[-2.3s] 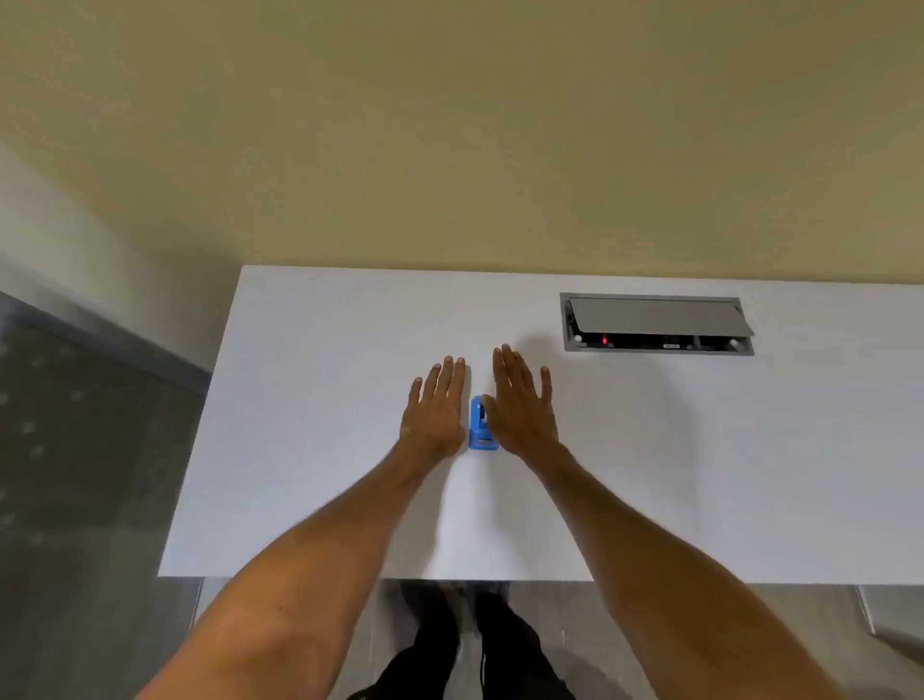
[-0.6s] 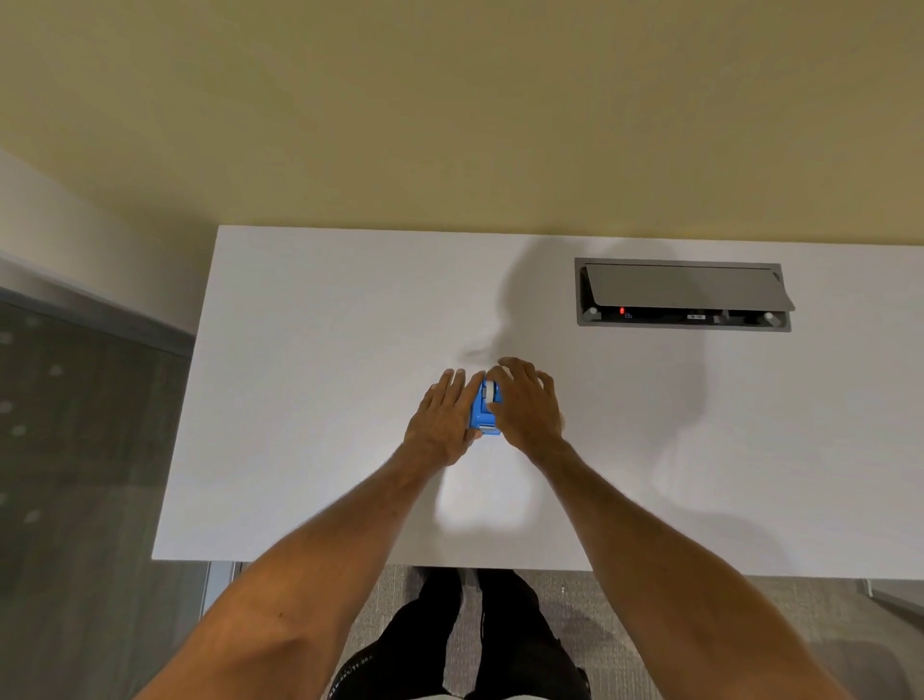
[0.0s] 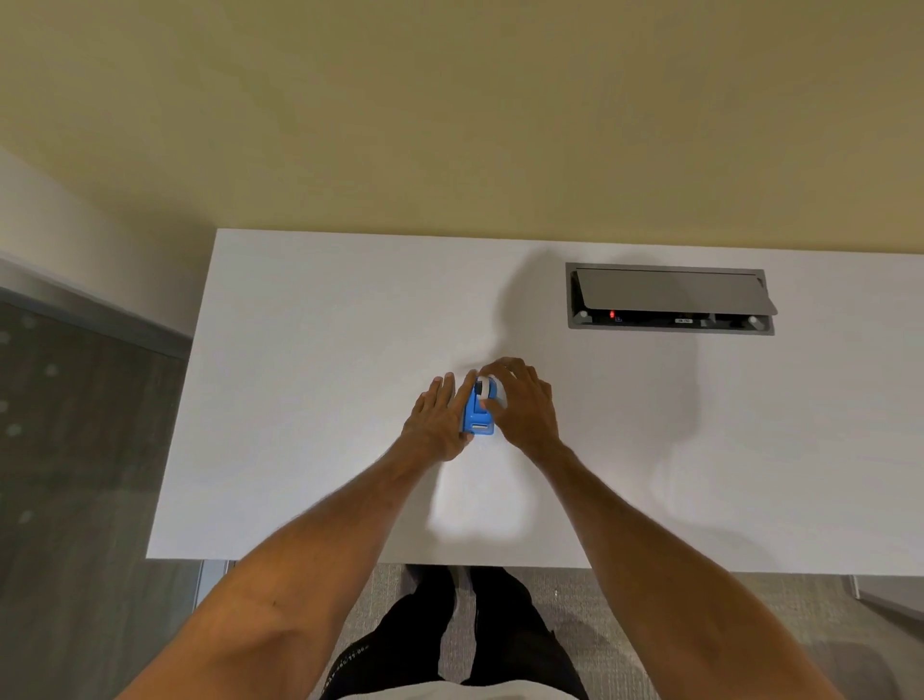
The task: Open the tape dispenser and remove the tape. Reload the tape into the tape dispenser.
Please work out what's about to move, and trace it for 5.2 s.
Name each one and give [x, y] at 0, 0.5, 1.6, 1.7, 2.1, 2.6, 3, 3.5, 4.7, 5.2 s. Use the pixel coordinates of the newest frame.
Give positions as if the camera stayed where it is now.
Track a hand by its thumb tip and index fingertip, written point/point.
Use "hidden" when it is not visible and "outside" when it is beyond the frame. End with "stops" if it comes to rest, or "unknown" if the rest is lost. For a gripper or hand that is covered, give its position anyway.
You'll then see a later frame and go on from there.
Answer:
thin white tape roll: [485, 388] [470, 378] [453, 387] [453, 389] [442, 388] [454, 391] [458, 397] [418, 391] [405, 379] [405, 380]
black tape spool hub: [479, 388] [462, 379] [452, 392] [451, 394] [442, 395] [451, 400] [475, 398] [478, 390] [460, 376] [481, 390]
left hand: [473, 435]/[467, 374] [444, 374]/[462, 376] [447, 383]/[459, 388] [448, 385]/[458, 390] [439, 384]/[450, 388] [464, 377]/[476, 396] [465, 394]/[487, 399] [438, 375]/[437, 395] [397, 393]/[399, 365] [454, 399]/[465, 380]
right hand: [483, 392]/[490, 369] [472, 398]/[478, 369] [463, 409]/[460, 382] [462, 413]/[458, 387] [455, 416]/[448, 389] [460, 414]/[468, 392] [490, 410]/[477, 390] [485, 395]/[486, 387] [462, 381]/[463, 374] [484, 390]/[489, 386]

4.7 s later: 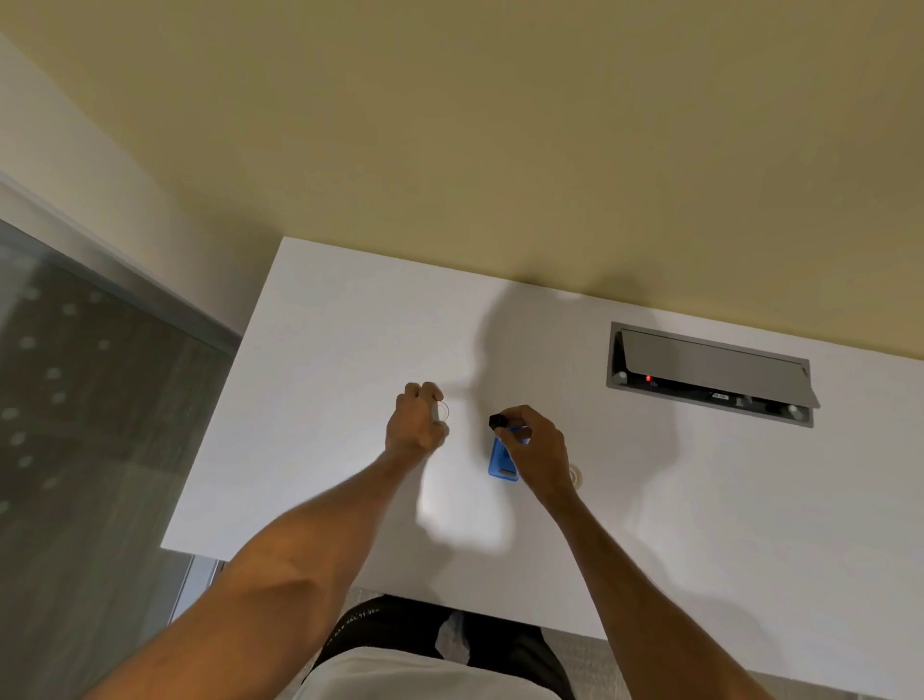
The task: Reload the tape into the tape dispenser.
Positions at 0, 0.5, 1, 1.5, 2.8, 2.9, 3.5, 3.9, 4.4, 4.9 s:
black tape spool hub: [498, 421] [519, 440] [540, 451] [537, 446] [533, 453] [537, 452] [555, 439] [550, 442] [551, 441] [543, 428]
clear tape roll with white core: [572, 476] hidden hidden hidden [568, 476] [568, 474] [561, 444] [555, 448] [561, 440] [568, 439]
left hand: [433, 426]/[437, 398] [491, 444]/[504, 427] [534, 470]/[530, 452] [535, 455]/[528, 447] [525, 456]/[525, 449] [530, 457]/[530, 450] [548, 444]/[552, 437] [544, 447]/[550, 436] [542, 443]/[547, 433] [533, 433]/[538, 424]
right hand: [500, 427]/[501, 420] [522, 441]/[526, 436] [545, 454]/[546, 449] [580, 457]/[568, 440] [565, 491]/[578, 468] [566, 492]/[576, 468] [565, 468]/[578, 442] [562, 476]/[574, 444] [559, 465]/[575, 428] [566, 466]/[587, 423]

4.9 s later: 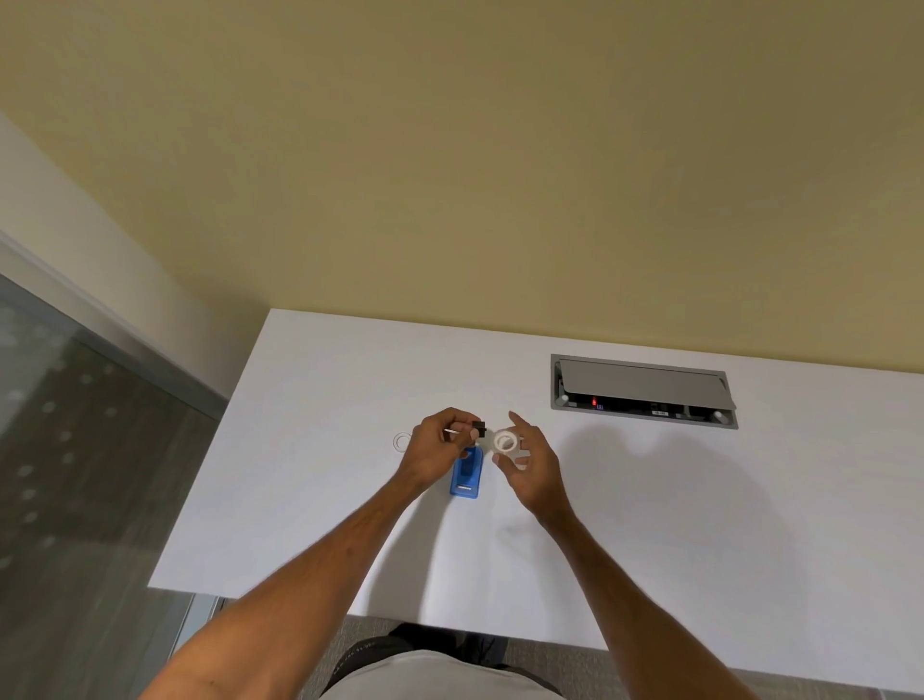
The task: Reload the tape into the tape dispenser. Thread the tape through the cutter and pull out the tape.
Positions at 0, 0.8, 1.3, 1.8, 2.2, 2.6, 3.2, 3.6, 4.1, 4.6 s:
clear tape roll with white core: [505, 442] [497, 438] [492, 439] [487, 444] [490, 444] [490, 447] [495, 446] [481, 440] [470, 443] [467, 449]
left hand: [469, 433]/[474, 427] [478, 435]/[487, 429] [473, 440]/[484, 432] [467, 446]/[477, 437] [466, 448]/[476, 437] [462, 452]/[481, 451] [472, 451]/[482, 445] [474, 449]/[472, 437] [445, 436]/[454, 420] [463, 488]/[467, 437]
right hand: [498, 458]/[514, 422] [492, 452]/[504, 424] [487, 452]/[499, 427] [483, 455]/[494, 431] [481, 455]/[491, 431] [485, 460]/[493, 432] [488, 453]/[494, 428] [481, 450]/[485, 431] [467, 451]/[478, 434] [462, 452]/[475, 438]

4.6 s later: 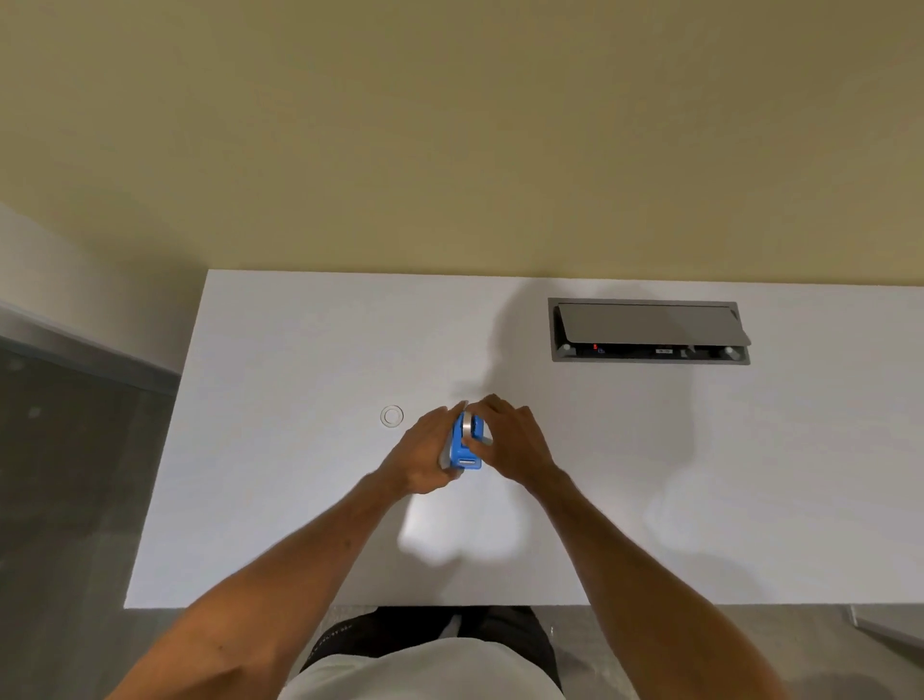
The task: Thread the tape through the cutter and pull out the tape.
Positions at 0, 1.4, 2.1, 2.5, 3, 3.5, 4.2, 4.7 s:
left hand: [468, 469]/[466, 410] [457, 460]/[457, 409] [455, 459]/[456, 409] [461, 453]/[453, 404] [464, 439]/[470, 423] [463, 441]/[466, 426] [471, 437]/[465, 416] [470, 437]/[465, 416]

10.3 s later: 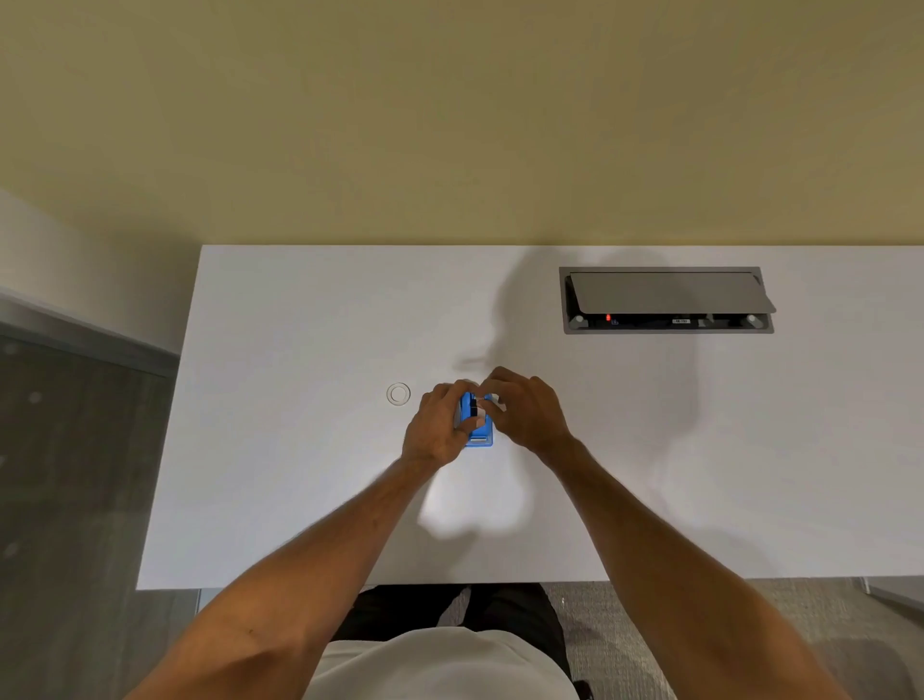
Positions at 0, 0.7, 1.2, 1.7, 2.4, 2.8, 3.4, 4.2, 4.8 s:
left hand: [481, 416]/[472, 389] [480, 416]/[472, 390] [481, 417]/[472, 392] [477, 442]/[474, 403] [477, 441]/[464, 388] [475, 415]/[460, 367] [468, 401]/[472, 396] [477, 434]/[443, 377] [473, 439]/[469, 401]
right hand: [479, 395]/[486, 391] [482, 397]/[490, 397] [483, 405]/[484, 388] [478, 412]/[481, 388] [477, 409]/[481, 382] [482, 417]/[478, 389] [505, 395]/[500, 372] [475, 414]/[477, 388] [477, 410]/[481, 388]

